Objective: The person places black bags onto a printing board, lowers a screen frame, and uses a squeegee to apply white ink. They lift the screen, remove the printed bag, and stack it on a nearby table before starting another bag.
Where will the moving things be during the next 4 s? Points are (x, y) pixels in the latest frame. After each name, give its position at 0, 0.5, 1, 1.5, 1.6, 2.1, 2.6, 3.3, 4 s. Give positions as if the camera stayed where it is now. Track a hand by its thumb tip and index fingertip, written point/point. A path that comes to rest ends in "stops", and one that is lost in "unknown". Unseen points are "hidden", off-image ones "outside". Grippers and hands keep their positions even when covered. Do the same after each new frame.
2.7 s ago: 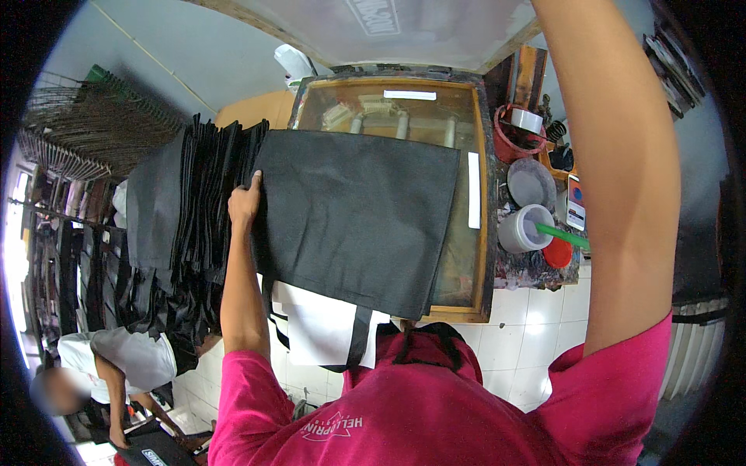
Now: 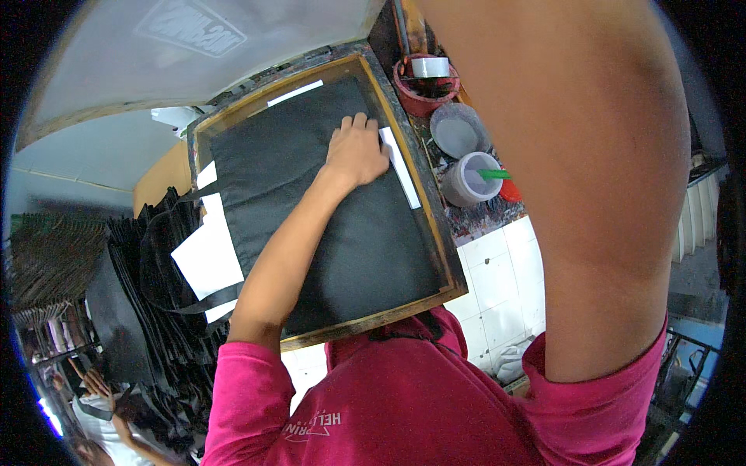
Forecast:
wooden squeegee: hidden hidden hidden (304, 271) (309, 276) (275, 160) (278, 119) (281, 171) (317, 287)
black tote bag: (321, 210) (315, 204) (342, 315) stops
left hand: (390, 155)/(374, 131) (402, 212)/(371, 146) (326, 165)/(298, 121) (306, 320)/(317, 312) (310, 320)/(321, 309) (311, 323)/(324, 308) (258, 238)/(258, 220) (267, 187)/(256, 172) (302, 304)/(288, 282)

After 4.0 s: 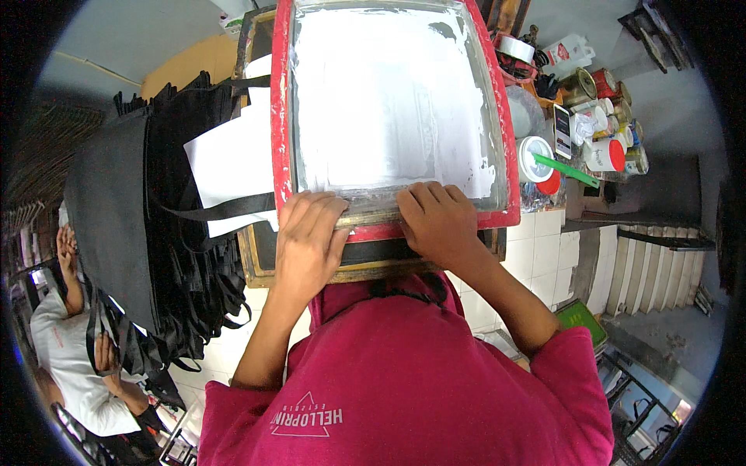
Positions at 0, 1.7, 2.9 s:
red-edged screen printing frame: (390, 105) outside outside
black tote bag: (375, 252) (264, 225) (57, 318)
left hand: (347, 230)/(343, 200) (120, 383)/(94, 331) outside

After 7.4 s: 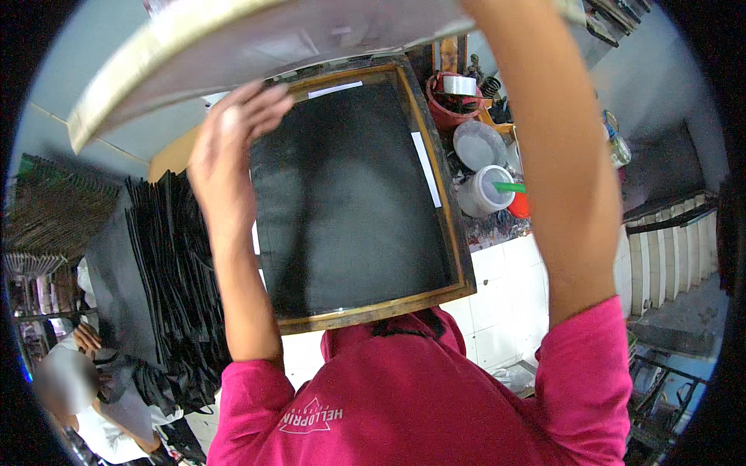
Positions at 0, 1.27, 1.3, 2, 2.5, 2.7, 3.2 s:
red-edged screen printing frame: (303, 29) (334, 173) stops
wooden squeegee: hidden (291, 97) (291, 97) (297, 146) (314, 231) (325, 271) (327, 280)
left hand: (228, 122)/(245, 98) (310, 310)/(329, 300) (308, 305)/(326, 296) (282, 160)/(274, 147) (298, 247)/(289, 231) (308, 283)/(297, 264) (305, 308)/(239, 284)
right hand: outside (314, 107)/(313, 87) (315, 107)/(315, 86) (319, 151)/(327, 133) (342, 228)/(344, 218) (355, 263)/(353, 253) (361, 272)/(352, 260)

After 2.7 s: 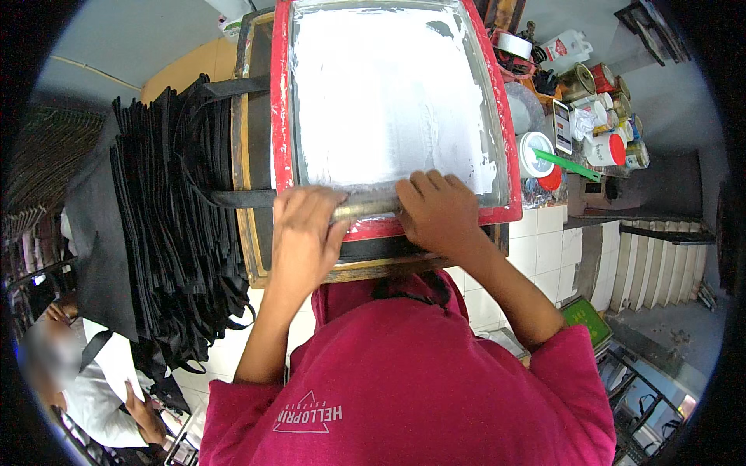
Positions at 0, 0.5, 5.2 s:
wooden squeegee: (371, 209) (383, 220) hidden
left hand: (348, 220)/(341, 195) (336, 249)/(268, 213) (459, 9)/outside
right hand: (404, 205)/(407, 193) (424, 217)/(420, 202) unknown

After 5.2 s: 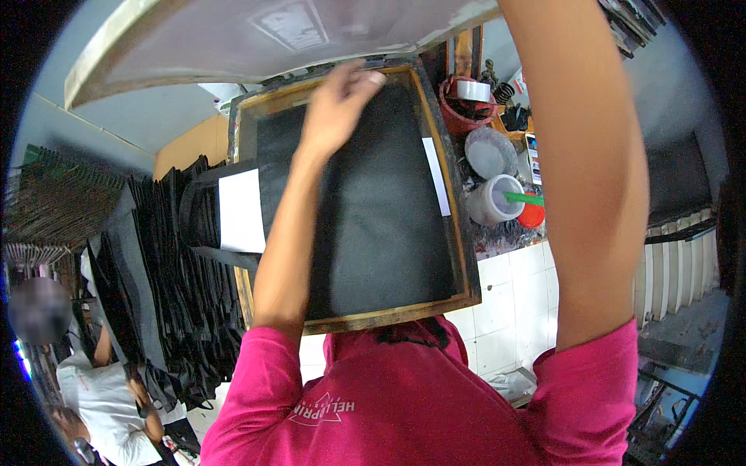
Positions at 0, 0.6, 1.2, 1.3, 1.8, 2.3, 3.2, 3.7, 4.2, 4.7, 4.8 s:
red-edged screen printing frame: hidden (356, 171) (353, 172) (353, 174) (350, 174) (350, 174) (351, 177) (322, 155) (312, 72) (306, 10) (309, 4)
wooden squeegee: hidden (331, 255) (309, 104) (310, 93) (309, 119) (321, 191) (342, 272) (251, 134) hidden hidden hidden
black tote bag: (356, 210) (356, 210) (356, 210) (356, 210) (356, 210) (356, 210) (356, 210) (356, 210) (345, 201) (335, 210) (327, 215)
left hand: (379, 82)/(358, 64) (331, 305)/(343, 303) (325, 309)/(343, 303) (321, 309)/(341, 303) (291, 135)/(285, 119) (302, 206)/(293, 190) (321, 306)/(272, 264) (244, 251)/(164, 217) (281, 267)/(254, 260) (265, 280)/(258, 275) (255, 286)/(243, 276)

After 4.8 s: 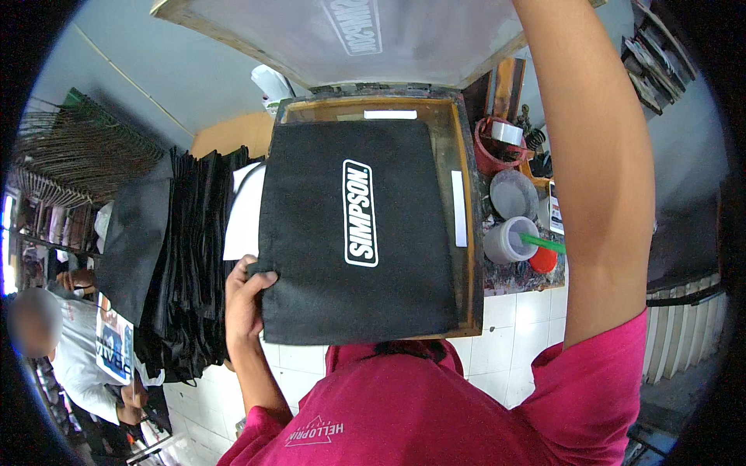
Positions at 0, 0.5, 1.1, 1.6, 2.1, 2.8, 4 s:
red-edged screen printing frame: (373, 29) (380, 17) (371, 20) (372, 9) stops
black tote bag: (356, 224) (203, 238) (125, 235) (116, 226) (116, 226) (116, 226) hidden
left hand: (273, 275)/(264, 263) (113, 269)/(116, 252) (89, 296)/(93, 291) (310, 135)/(294, 86) (425, 54)/(382, 13) (442, 76)/(416, 33) (439, 81)/(423, 45)

